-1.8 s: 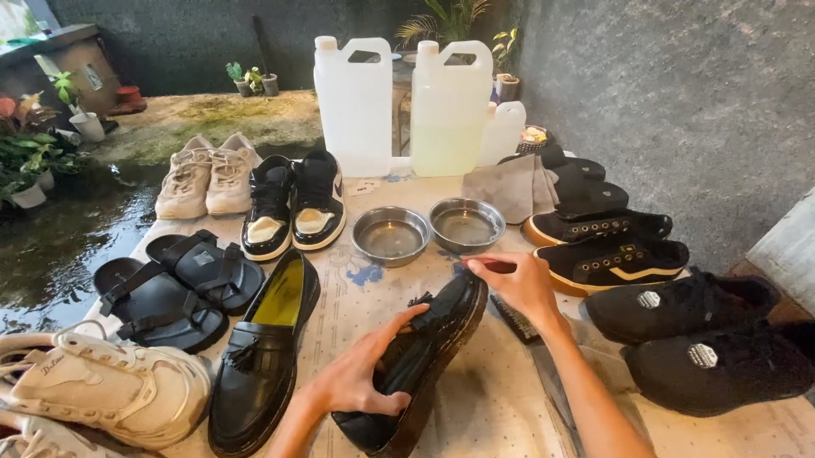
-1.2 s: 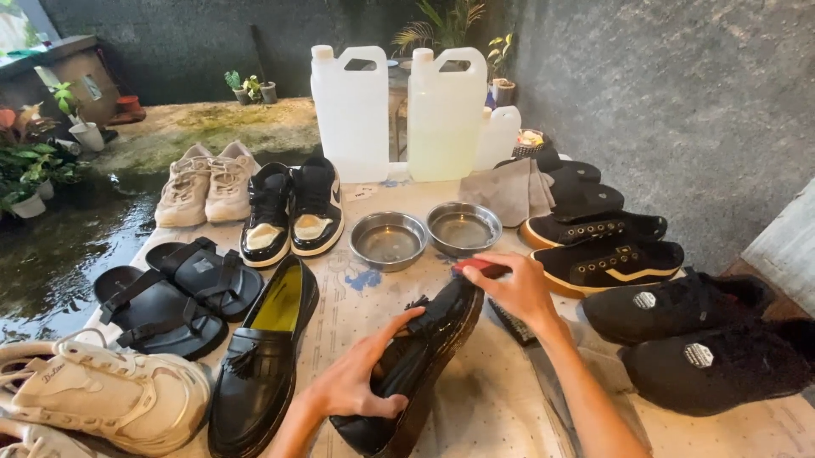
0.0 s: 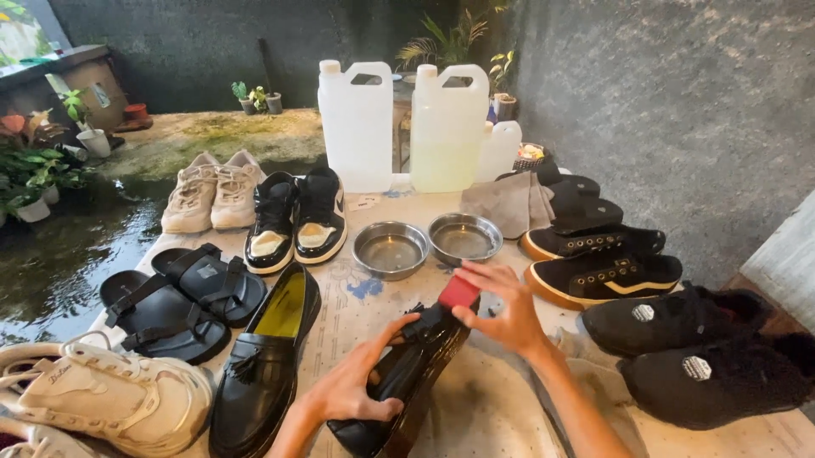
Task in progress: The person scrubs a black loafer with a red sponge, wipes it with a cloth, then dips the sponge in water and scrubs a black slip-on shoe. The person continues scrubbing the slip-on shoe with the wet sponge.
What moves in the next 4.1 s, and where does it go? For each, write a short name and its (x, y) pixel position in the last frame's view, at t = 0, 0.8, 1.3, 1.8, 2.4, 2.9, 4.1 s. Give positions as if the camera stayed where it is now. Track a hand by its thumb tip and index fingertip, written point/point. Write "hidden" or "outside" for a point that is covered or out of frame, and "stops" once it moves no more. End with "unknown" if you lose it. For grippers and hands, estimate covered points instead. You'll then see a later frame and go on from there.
red-backed scrubbing brush: (460, 294) (461, 292) (468, 284) (455, 299) (446, 304) (452, 296) (446, 302)
right hand: (454, 310)/(456, 273) (454, 311)/(456, 271) (460, 304)/(462, 264) (448, 327)/(445, 276) (436, 327)/(433, 282) (443, 312)/(446, 272) (433, 322)/(436, 276)

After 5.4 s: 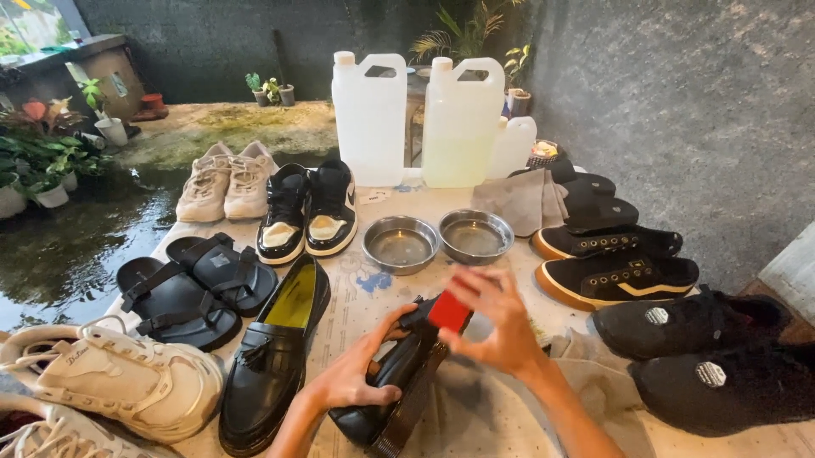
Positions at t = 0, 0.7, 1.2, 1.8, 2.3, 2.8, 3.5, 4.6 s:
red-backed scrubbing brush: (452, 309) (460, 299) (454, 303) (456, 310) (462, 290) (470, 285) (456, 303) (452, 304)
right hand: (439, 334)/(443, 283) (446, 319)/(460, 271) (438, 331)/(448, 279) (448, 344)/(445, 290) (448, 310)/(460, 266) (458, 299)/(471, 265) (445, 329)/(449, 280) (441, 328)/(445, 278)

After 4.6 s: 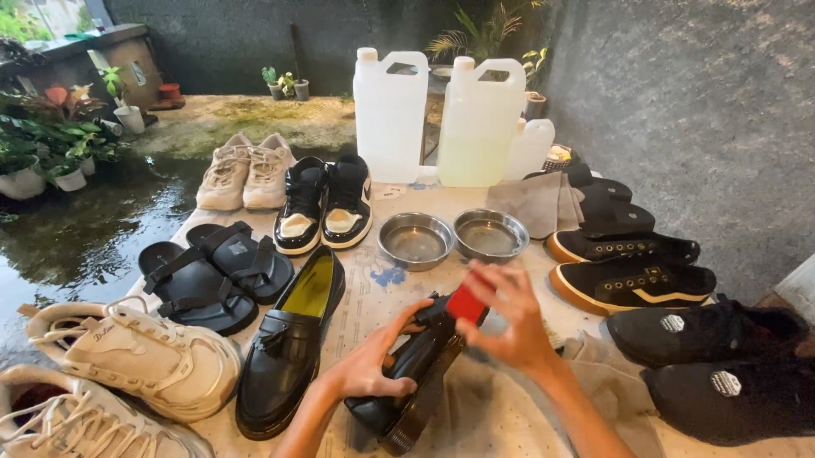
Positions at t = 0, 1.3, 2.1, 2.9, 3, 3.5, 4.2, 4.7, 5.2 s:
red-backed scrubbing brush: (469, 302) (498, 270) (494, 271) (490, 270) (489, 271) (493, 269) (482, 288) (478, 295) (463, 319)
right hand: (457, 325)/(463, 275) (496, 276)/(485, 260) (492, 277)/(476, 260) (501, 267)/(476, 263) (489, 269)/(474, 265) (510, 265)/(478, 263) (473, 309)/(467, 270) (459, 317)/(465, 275) (450, 356)/(449, 306)

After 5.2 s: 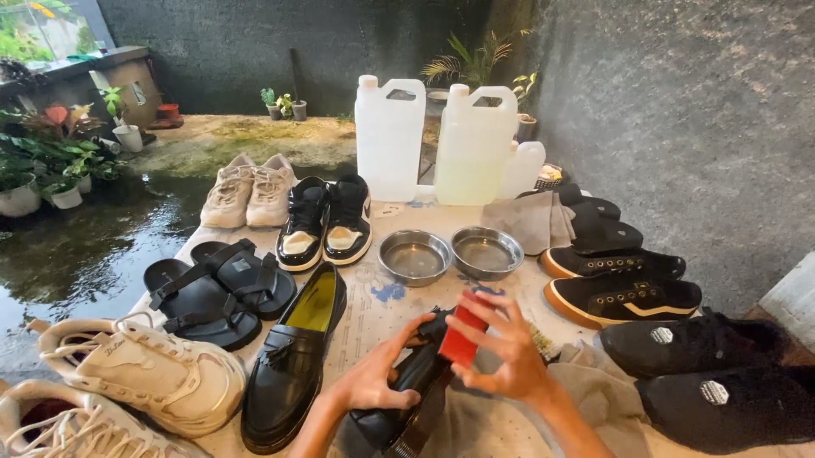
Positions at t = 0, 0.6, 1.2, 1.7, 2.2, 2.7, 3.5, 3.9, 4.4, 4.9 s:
red-backed scrubbing brush: (463, 332) (506, 364) (504, 426) stops
gray wiping cloth: (596, 389) (596, 389) (596, 389) (584, 397) (521, 305) (484, 313) (472, 367) (466, 366) (485, 352) (480, 325)
left hand: (420, 393)/(437, 316) (422, 395)/(435, 314) (418, 398)/(438, 318) (419, 397)/(435, 317) (418, 400)/(434, 316) (416, 398)/(432, 315) (430, 401)/(435, 311) (422, 401)/(432, 309) (411, 392)/(417, 309) (427, 396)/(422, 306)
right hand: (452, 367)/(451, 319) (493, 394)/(512, 359) (537, 417)/(534, 384) (598, 375)/(589, 363) (527, 275)/(517, 264) (467, 288)/(461, 279) (449, 333)/(458, 310) (442, 350)/(450, 318) (479, 300)/(486, 298) (451, 289)/(452, 292)

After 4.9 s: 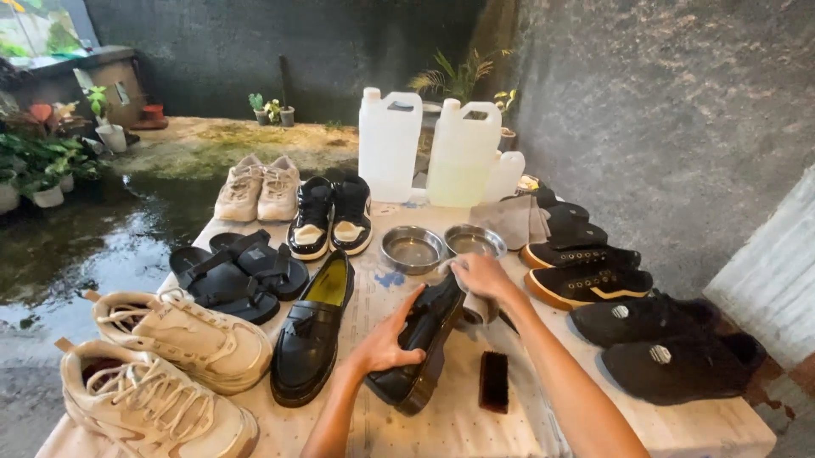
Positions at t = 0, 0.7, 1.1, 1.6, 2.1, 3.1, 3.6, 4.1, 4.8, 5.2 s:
black tassel loafer: (419, 340) (414, 338) (414, 347) (416, 341) (412, 346) (425, 336) (434, 322) (433, 328) (438, 314) (437, 315)
red-backed scrubbing brush: (493, 382) (493, 382) (493, 382) (493, 382) (493, 382) (493, 382) (493, 375) (500, 276) (421, 235) (409, 243)
gray wiping cloth: (474, 299) (456, 347) (455, 331) (478, 341) (454, 346) (572, 341) stops
left hand: (432, 352)/(425, 282) (425, 350)/(417, 280) (426, 355)/(411, 290) (427, 355)/(412, 281) (427, 352)/(415, 276) (421, 358)/(420, 279) (426, 364)/(449, 280) (450, 342)/(454, 300) (448, 347)/(457, 304) (449, 348)/(457, 304)
right hand: (448, 270)/(448, 275) (439, 334)/(449, 340) (419, 300)/(414, 287) (470, 318)/(447, 301) (433, 301)/(430, 296) (514, 378)/(524, 325) (493, 406)/(493, 343) (504, 296)/(510, 251) (408, 248)/(416, 212) (397, 255)/(412, 224)

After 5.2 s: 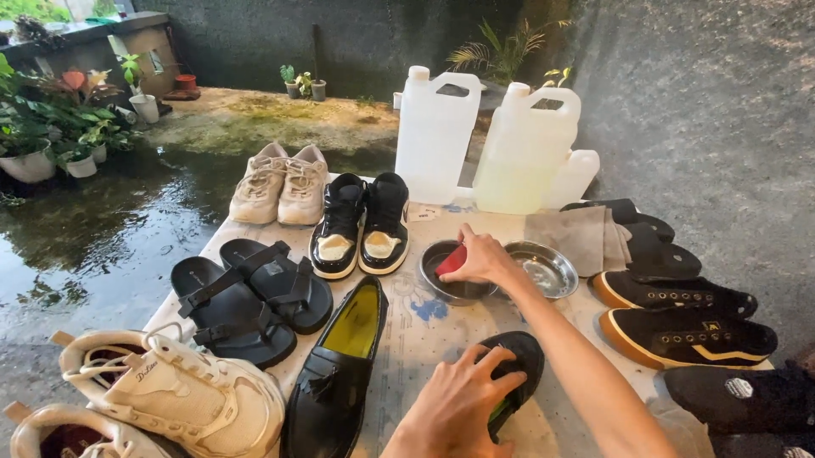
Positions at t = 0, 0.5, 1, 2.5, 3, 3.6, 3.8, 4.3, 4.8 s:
red-backed scrubbing brush: (452, 262) (453, 265) (453, 265) (466, 236) (472, 237) (472, 228) (467, 252) (476, 233) (471, 238)
right hand: (439, 281)/(458, 242) (440, 283)/(462, 245) (438, 283)/(464, 247) (450, 249)/(463, 222) (454, 251)/(463, 206) (453, 238)/(475, 210) (446, 263)/(468, 222) (462, 238)/(471, 211) (453, 242)/(471, 212)

